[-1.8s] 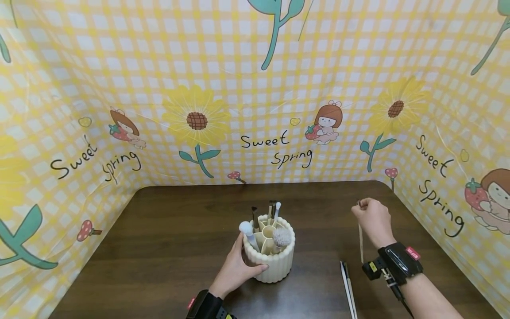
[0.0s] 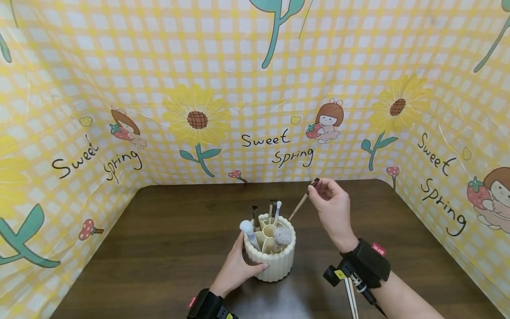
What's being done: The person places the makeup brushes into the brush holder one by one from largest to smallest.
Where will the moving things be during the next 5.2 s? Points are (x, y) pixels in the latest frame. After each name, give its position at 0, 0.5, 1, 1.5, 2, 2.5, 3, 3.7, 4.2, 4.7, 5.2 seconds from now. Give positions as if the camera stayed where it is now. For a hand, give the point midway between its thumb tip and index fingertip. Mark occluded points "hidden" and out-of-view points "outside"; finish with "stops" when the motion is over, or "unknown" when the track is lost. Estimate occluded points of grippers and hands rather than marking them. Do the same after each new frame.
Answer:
beige makeup brush with dark bristles: (303, 201) (292, 212) (288, 219) stops
beige makeup brush with dark bristles: (352, 293) (352, 293) (352, 293) (352, 293) (352, 293) (352, 293) (352, 293) (352, 293) (341, 287) (342, 287) (345, 288)
right hand: (302, 188) (290, 201) (283, 213) (281, 218) (281, 218) (298, 222) (323, 239) (340, 265) (338, 268) (336, 268) (340, 266)

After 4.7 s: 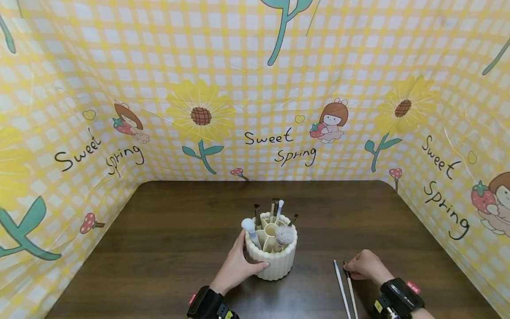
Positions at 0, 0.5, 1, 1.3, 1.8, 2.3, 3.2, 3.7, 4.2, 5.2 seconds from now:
beige makeup brush with dark bristles: (351, 290) (354, 291) (358, 278) (356, 252) (345, 216) (315, 206) (297, 211) (294, 217) (294, 220) (290, 222)
right hand: (336, 269) (340, 266) (347, 249) (352, 225) (347, 196) (322, 188) (298, 197) (293, 206) (291, 208) (284, 212)

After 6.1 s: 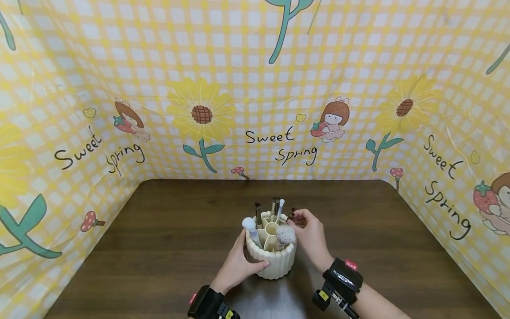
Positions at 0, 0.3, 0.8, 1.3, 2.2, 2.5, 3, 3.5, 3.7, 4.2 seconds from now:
thin lavender makeup brush: (346, 297) (346, 297) (346, 297) (346, 297) (345, 290) (345, 290) (348, 290) (350, 289) (352, 286) (346, 259)
right hand: (282, 219) (286, 219) (302, 222) (323, 244) (327, 268) (329, 269) (329, 268) (332, 265) (333, 261) (337, 236)

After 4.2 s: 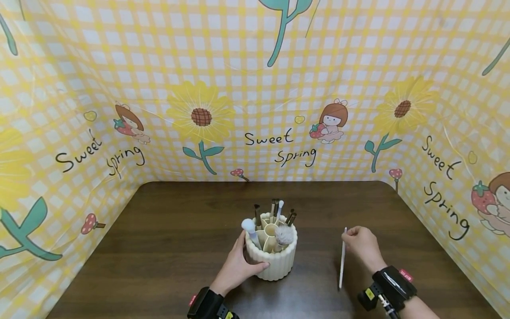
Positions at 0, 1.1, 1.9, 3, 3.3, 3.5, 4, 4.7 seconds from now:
thin lavender makeup brush: (343, 258) (349, 213) (328, 212) (306, 214) (303, 215) (300, 218) (295, 223) (292, 227)
right hand: (336, 237) (352, 198) (330, 198) (308, 203) (303, 204) (300, 206) (293, 212) (283, 224)

